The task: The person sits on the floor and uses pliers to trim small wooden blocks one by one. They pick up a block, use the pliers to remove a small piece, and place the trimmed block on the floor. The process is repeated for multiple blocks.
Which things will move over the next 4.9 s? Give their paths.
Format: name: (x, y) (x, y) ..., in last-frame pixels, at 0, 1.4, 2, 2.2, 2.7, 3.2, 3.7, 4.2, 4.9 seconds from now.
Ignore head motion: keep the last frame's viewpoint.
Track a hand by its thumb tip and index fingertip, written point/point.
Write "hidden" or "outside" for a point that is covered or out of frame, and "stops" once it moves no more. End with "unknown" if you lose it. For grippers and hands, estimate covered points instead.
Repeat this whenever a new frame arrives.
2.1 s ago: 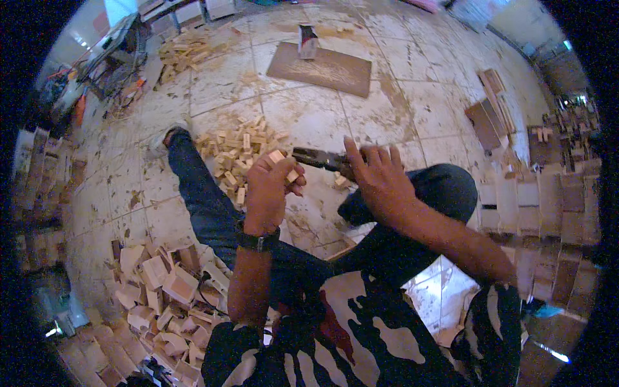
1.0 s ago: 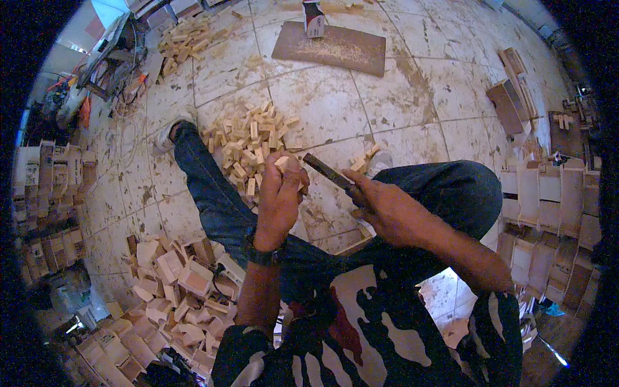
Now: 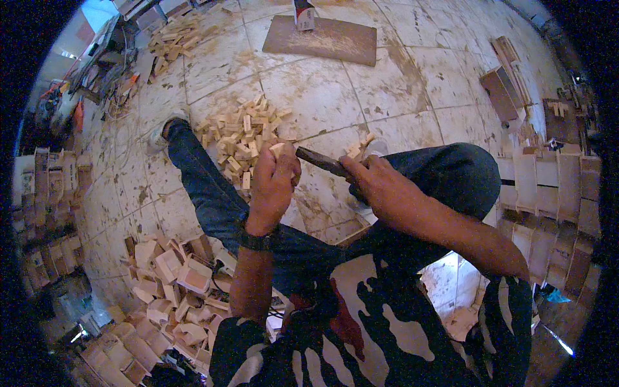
metal pliers with brown handles: (339, 168) (462, 92) (468, 96) (451, 95) (350, 139) (344, 141) (346, 139) (355, 141) (350, 174)
small wooden block: (280, 151) (332, 151) (357, 127) stops
small wooden block: hidden hidden hidden (298, 112) (304, 126) (294, 136) (300, 140) stops
left hand: (287, 145)/(290, 151) (336, 143)/(334, 140) (285, 121)/(281, 115) (299, 115)/(291, 110) (294, 123)/(298, 126) (278, 140)/(290, 140) (283, 148)/(295, 135) (282, 143)/(299, 142) (294, 158)/(299, 143)
right hand: (365, 187)/(347, 162) (452, 106)/(443, 85) (455, 106)/(451, 96) (441, 112)/(435, 97) (361, 169)/(355, 132) (363, 159)/(347, 123) (372, 155)/(350, 124) (373, 157)/(361, 130) (358, 209)/(348, 188)

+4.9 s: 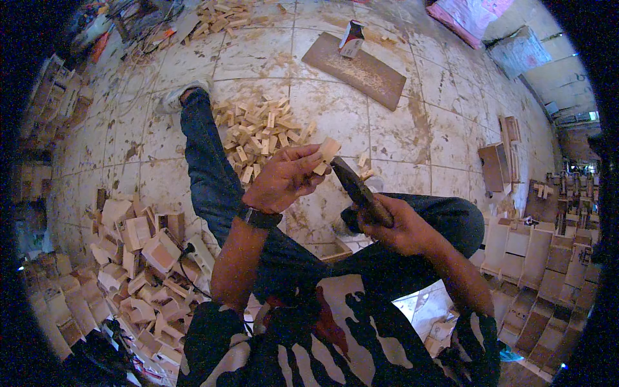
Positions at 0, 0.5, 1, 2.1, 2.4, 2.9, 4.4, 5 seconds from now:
metal pliers with brown handles: (364, 197) (360, 201) (368, 187) (339, 204) (341, 195) (341, 197) (441, 160) (471, 171)
small wooden block: (326, 155) (323, 158) (302, 144) (309, 179) (310, 174) (309, 175) (331, 173) hidden
left hand: (320, 167)/(326, 155) (317, 162)/(325, 155) (311, 158)/(302, 143) (291, 177)/(300, 163) (292, 174)/(300, 160) (294, 176)/(300, 161) (337, 173)/(333, 170) (275, 130)/(274, 121)
right hand: (363, 229)/(357, 209) (362, 238)/(352, 216) (371, 221)/(366, 202) (339, 238)/(337, 200) (341, 233)/(335, 198) (340, 232)/(337, 194) (443, 186)/(434, 157) (474, 182)/(464, 164)

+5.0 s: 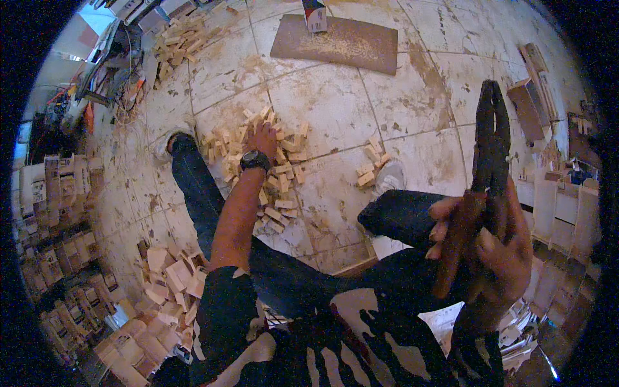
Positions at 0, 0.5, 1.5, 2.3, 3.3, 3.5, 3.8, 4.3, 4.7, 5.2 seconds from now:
metal pliers with brown handles: (486, 192) (493, 189) (491, 194) (369, 205) (365, 222) (364, 229) (380, 214) (385, 209) (387, 178) (370, 174)
small wooden block: hidden (235, 164) (309, 211) (301, 138) (313, 176) (313, 187) (318, 190) (310, 184) (310, 183) (303, 187)
left hand: (272, 139)/(269, 129) (241, 174)/(241, 165) (317, 230)/(321, 216) (306, 151)/(295, 129) (313, 183)/(316, 145) (316, 185)/(326, 159) (329, 202)/(334, 180) (321, 195)/(323, 175) (320, 170)/(321, 171) (298, 163)/(305, 168)
right hand: (485, 228)/(479, 170) (485, 227)/(477, 159) (464, 235)/(461, 178) (378, 254)/(357, 213) (381, 262)/(360, 227) (385, 256)/(360, 226) (410, 225)/(384, 202) (420, 223)/(386, 201) (410, 192)/(397, 162) (375, 203)/(373, 166)

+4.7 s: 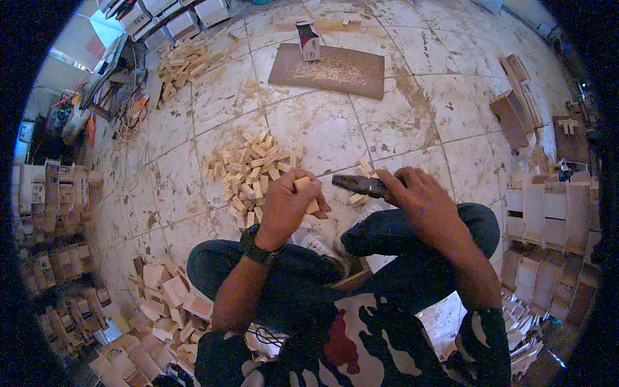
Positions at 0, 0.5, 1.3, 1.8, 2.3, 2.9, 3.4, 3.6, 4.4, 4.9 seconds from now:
metal pliers with brown handles: (375, 188) (360, 186) (357, 194) (361, 195) (361, 180) (351, 201) (355, 203) (354, 202) (353, 207) (351, 200)
small wooden block: (307, 194) (300, 197) (306, 197) (319, 206) (319, 190) (307, 200) (313, 203) (313, 205) (317, 209) (315, 202)
left hand: (315, 182)/(316, 184) (295, 176)/(302, 181) (304, 174)/(310, 177) (314, 189)/(320, 200) (305, 177)/(313, 185) (304, 181)/(313, 192) (311, 184)/(316, 197) (313, 188)/(316, 200) (314, 192)/(318, 200) (313, 187)/(317, 195)
right hand: (397, 199)/(383, 173) (365, 211)/(363, 178) (359, 212)/(363, 192) (371, 207)/(373, 192) (373, 185)/(373, 163) (355, 232)/(346, 208) (361, 224)/(352, 194) (363, 226)/(353, 194) (364, 227)/(353, 197) (366, 218)/(353, 195)

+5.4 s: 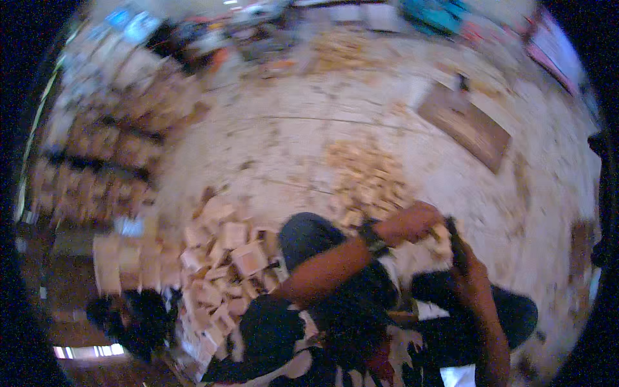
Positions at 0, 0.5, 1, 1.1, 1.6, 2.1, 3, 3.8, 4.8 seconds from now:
metal pliers with brown handles: (458, 253) (489, 244) (490, 241) (492, 240) (496, 239) (505, 238) (532, 236) (485, 240) (458, 258)
small wooden block: (438, 232) (448, 227) (451, 226) (450, 225) (451, 217) hidden hidden hidden hidden
small wooden block: hidden hidden hidden hidden hidden hidden hidden (464, 178) (450, 204)
left hand: (430, 233)/(437, 225) (451, 219)/(449, 225) (451, 218)/(450, 223) (451, 216)/(451, 222) (442, 224)/(441, 216) (425, 231)/(423, 226) (408, 185)/(401, 177) (466, 178)/(465, 177) (448, 208)/(449, 206)
right hand: (455, 270)/(458, 244) (480, 253)/(485, 239) (479, 251)/(484, 234) (481, 251)/(486, 232) (482, 252)/(491, 228) (491, 247)/(496, 231) (524, 237)/(525, 223) (472, 257)/(472, 240) (455, 289)/(444, 266)

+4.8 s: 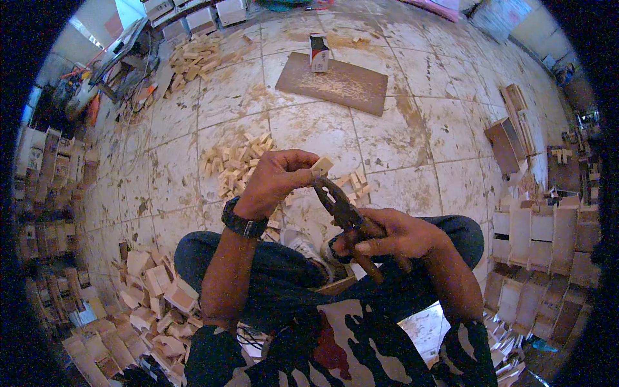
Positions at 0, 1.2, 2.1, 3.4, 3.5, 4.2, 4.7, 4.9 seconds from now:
metal pliers with brown handles: (350, 219) (362, 220) (357, 188) (364, 184) (365, 183) (352, 205) stops
small wooden block: (320, 167) (322, 176) (315, 183) (321, 196) (320, 196) (314, 202) stops
left hand: (317, 172)/(321, 169) (323, 180)/(337, 166) (316, 174)/(319, 193) (320, 180)/(333, 190) (320, 180)/(333, 190) (317, 192)/(326, 201) stops
right hand: (359, 251)/(341, 232) (368, 251)/(348, 235) (364, 205)/(364, 180) (376, 187)/(378, 178) (376, 187)/(378, 176) (353, 228)/(348, 206) stops

